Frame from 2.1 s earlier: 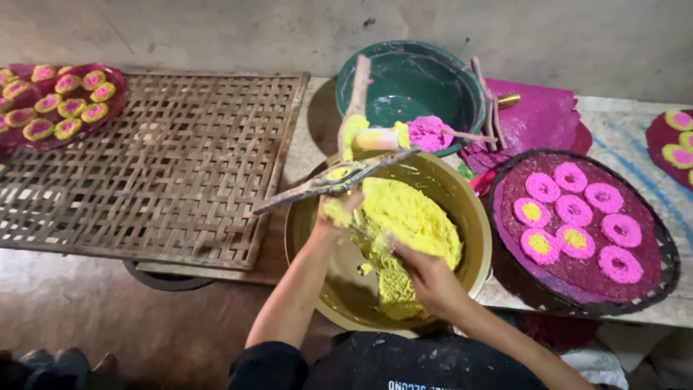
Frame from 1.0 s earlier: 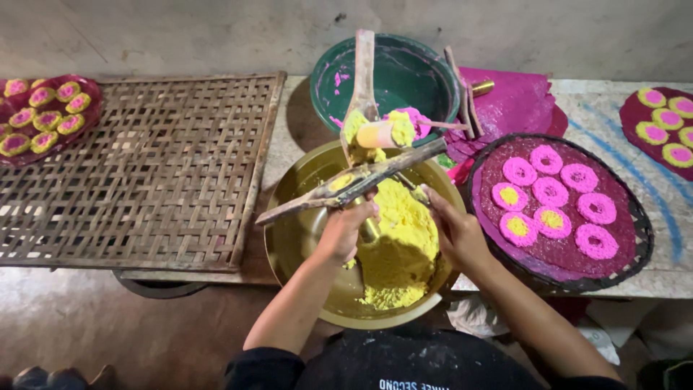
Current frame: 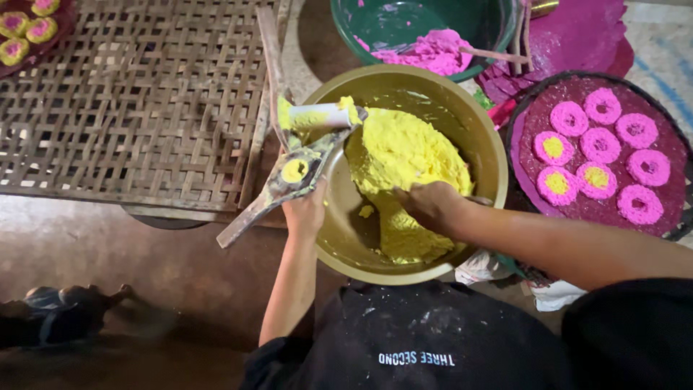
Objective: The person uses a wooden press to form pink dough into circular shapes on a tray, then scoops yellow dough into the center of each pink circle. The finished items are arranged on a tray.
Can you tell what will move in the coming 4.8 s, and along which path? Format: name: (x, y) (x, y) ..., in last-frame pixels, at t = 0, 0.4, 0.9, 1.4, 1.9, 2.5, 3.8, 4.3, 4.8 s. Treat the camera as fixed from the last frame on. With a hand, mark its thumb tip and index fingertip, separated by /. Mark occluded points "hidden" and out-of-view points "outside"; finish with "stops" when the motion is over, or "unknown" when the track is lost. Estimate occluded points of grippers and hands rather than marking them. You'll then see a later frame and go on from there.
wooden dough press with brass barrel, smeared yellow: (297, 152) (297, 152) (317, 156) (365, 167) (367, 168) (364, 118) (380, 170) (361, 139) (367, 126)
wooden spatula with yellow dough: (439, 197) (432, 228) (452, 210) (466, 156) (474, 181) (443, 166) (469, 201) (409, 177) (411, 208)
left hand: (321, 176)/(309, 153) (320, 175)/(297, 145) (332, 174)/(299, 130) (382, 189)/(371, 163) (370, 179)/(367, 169) (379, 139)/(367, 110) (383, 202)/(385, 154) (369, 164)/(358, 117) (371, 147)/(338, 97)
right hand: (414, 201)/(395, 186) (450, 235)/(417, 231) (466, 217)/(444, 203) (465, 167)/(431, 153) (455, 188)/(434, 171) (456, 179)/(448, 155) (418, 204)/(420, 194) (417, 208)/(405, 180) (416, 227)/(413, 203)

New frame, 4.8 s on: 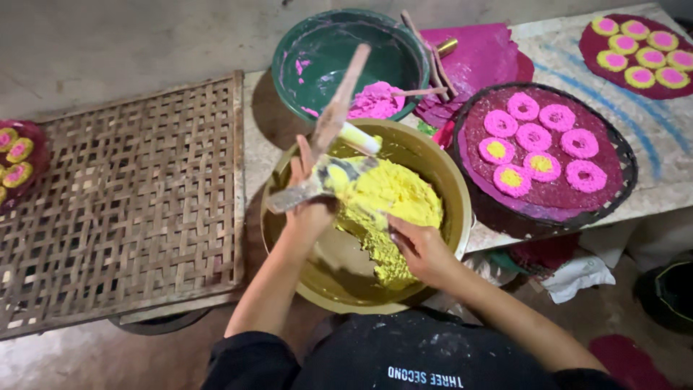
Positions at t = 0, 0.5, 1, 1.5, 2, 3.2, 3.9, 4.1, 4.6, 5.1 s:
wooden dough press with brass barrel, smeared yellow: (330, 160) (505, 164) (675, 179) (663, 115) (600, 109) (542, 91) (556, 76) (563, 74) (556, 74) (595, 76)
wooden spatula with yellow dough: (390, 224) (382, 229) (376, 233) stops
left hand: (338, 178)/(300, 142) (450, 219)/(464, 221) (628, 213)/(631, 185) (632, 156)/(637, 133) (522, 58)/(559, 39) (478, 58)/(491, 53) (498, 36)/(510, 29) (499, 44)/(510, 43) (501, 39)/(512, 40) (528, 49)/(539, 51)
right hand: (393, 236)/(385, 215) (599, 152)/(568, 91) outside outside (645, 122)/(612, 157) (573, 108)/(579, 138) (600, 93)/(580, 122) (598, 90)/(603, 122) (587, 90)/(593, 119) (630, 88)/(636, 123)

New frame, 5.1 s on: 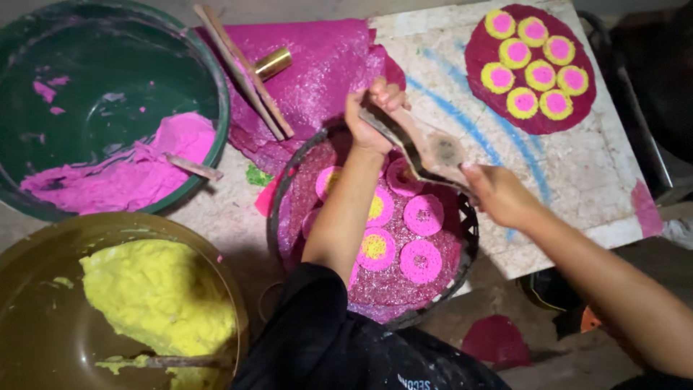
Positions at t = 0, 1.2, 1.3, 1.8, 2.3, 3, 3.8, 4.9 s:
wooden dough press with brass barrel, smeared yellow: (431, 149) (445, 179) (442, 178) (443, 226) (428, 231) (495, 208) (499, 229) (499, 229)
left hand: (359, 88)/(372, 94) (380, 117)/(390, 124) (379, 115)/(390, 123) (374, 165)/(383, 173) (367, 163)/(389, 174) (301, 282)/(279, 262) (288, 293)/(278, 275) (297, 246)/(288, 250)
right hand: (465, 166)/(469, 200) (479, 197)/(483, 223) (476, 197)/(478, 219) (479, 246)/(483, 267) (466, 247)/(460, 261) (486, 234)/(519, 237) (445, 198)/(449, 186) (425, 166)/(428, 152)

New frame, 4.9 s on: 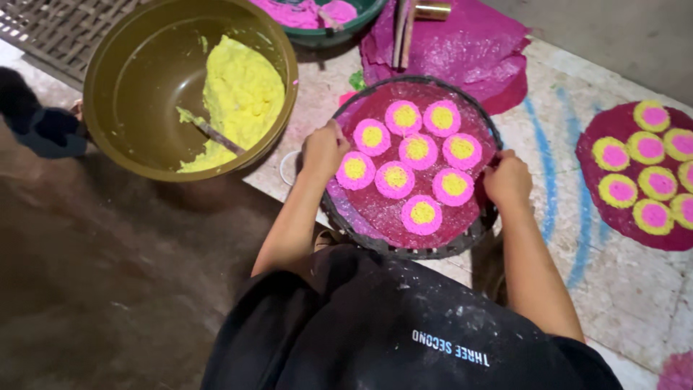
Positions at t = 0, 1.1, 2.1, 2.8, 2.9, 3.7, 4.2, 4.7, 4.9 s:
wooden dough press with brass barrel, smeared yellow: (519, 262) (519, 262) (519, 262) (519, 262) (519, 262) (519, 262) (519, 262) (517, 273) (535, 278)
dark red mesh mat with pink dough rings: (415, 163) (416, 156) (476, 141) (675, 268) (640, 250) stops
white plastic ring mold: (297, 168) (297, 168) (297, 168) (297, 168) (297, 168) (297, 168) (346, 181) (366, 186) (362, 182)
left hand: (342, 138)/(335, 135) (341, 138)/(341, 127) (402, 86)/(419, 70) (601, 185)/(613, 174) (589, 172)/(595, 153) (297, 191)/(296, 168) (332, 204)/(332, 198) (350, 194)/(356, 181) (367, 210)/(376, 198)
right hand: (486, 166)/(498, 157) (488, 160)/(496, 158) (576, 156)/(575, 139) outside outside (508, 201)/(507, 187) (463, 194)/(465, 181) (482, 289)/(545, 289) (500, 298)/(541, 297)

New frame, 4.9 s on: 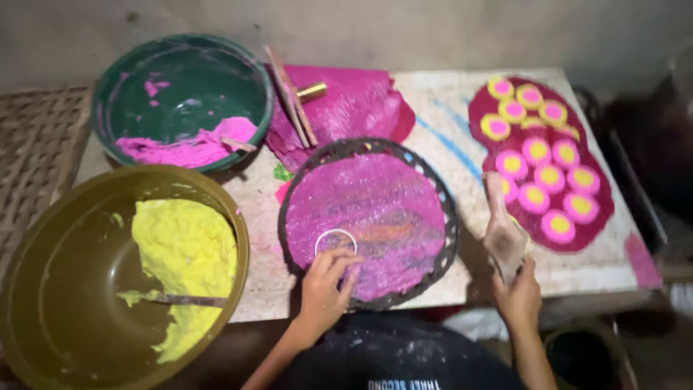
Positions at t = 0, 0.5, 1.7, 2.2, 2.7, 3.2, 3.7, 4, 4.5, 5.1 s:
wooden dough press with brass barrel, smeared yellow: (506, 238) (433, 342) (23, 283) (22, 292) (3, 283) (72, 282) (113, 282) (111, 267) (91, 217) (99, 203)
wooden spatula with yellow dough: (175, 299) (175, 299) (185, 283) (191, 210) (231, 271) (137, 225) (189, 265) (206, 228) (159, 211) (192, 249)
left hand: (358, 269)/(359, 254) (428, 371)/(433, 334) (60, 294)/(45, 283) (44, 296)/(22, 286) (29, 288)/(16, 280) (98, 284)/(65, 253) (122, 285)/(116, 261) (130, 274)/(110, 236) (105, 220)/(71, 190) (113, 215)/(25, 175)
right hand: (495, 270)/(519, 250) (468, 310)/(439, 279) (181, 294)/(186, 288) (160, 222)/(158, 219) (198, 301)/(203, 294) (65, 261)/(93, 251) (124, 301)/(108, 288) (142, 265)/(149, 256) (158, 243)/(115, 206) (181, 272)/(170, 244)

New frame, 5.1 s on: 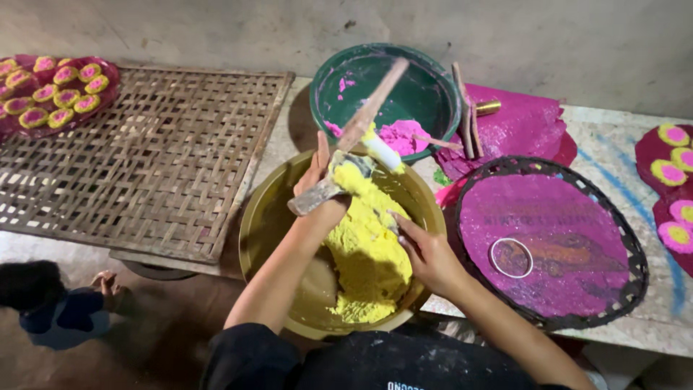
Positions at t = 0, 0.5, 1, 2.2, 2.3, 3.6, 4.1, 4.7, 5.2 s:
wooden dough press with brass barrel, smeared yellow: (349, 163) (338, 226) (334, 229) (312, 177) (318, 174) (303, 185) (456, 259) (568, 227) (647, 223)
wooden spatula with yellow dough: (392, 220) (425, 245) (421, 249) (388, 220) (373, 225) (385, 238) (382, 245) (378, 253) (378, 253)
left hand: (356, 174)/(318, 127) (358, 232)/(358, 201) (350, 230)/(354, 197) (319, 197)/(308, 163) (323, 180)/(301, 150) (308, 225)/(311, 208) (439, 281)/(438, 263) (570, 241)/(558, 225) (508, 282)/(500, 227)
right hand: (400, 237)/(393, 211) (383, 243)/(383, 232) (376, 247)/(377, 240) (390, 232)/(385, 212) (377, 232)/(371, 210) (391, 243)/(384, 200) (521, 259)/(517, 215) (630, 284)/(575, 244) (681, 288)/(628, 259)

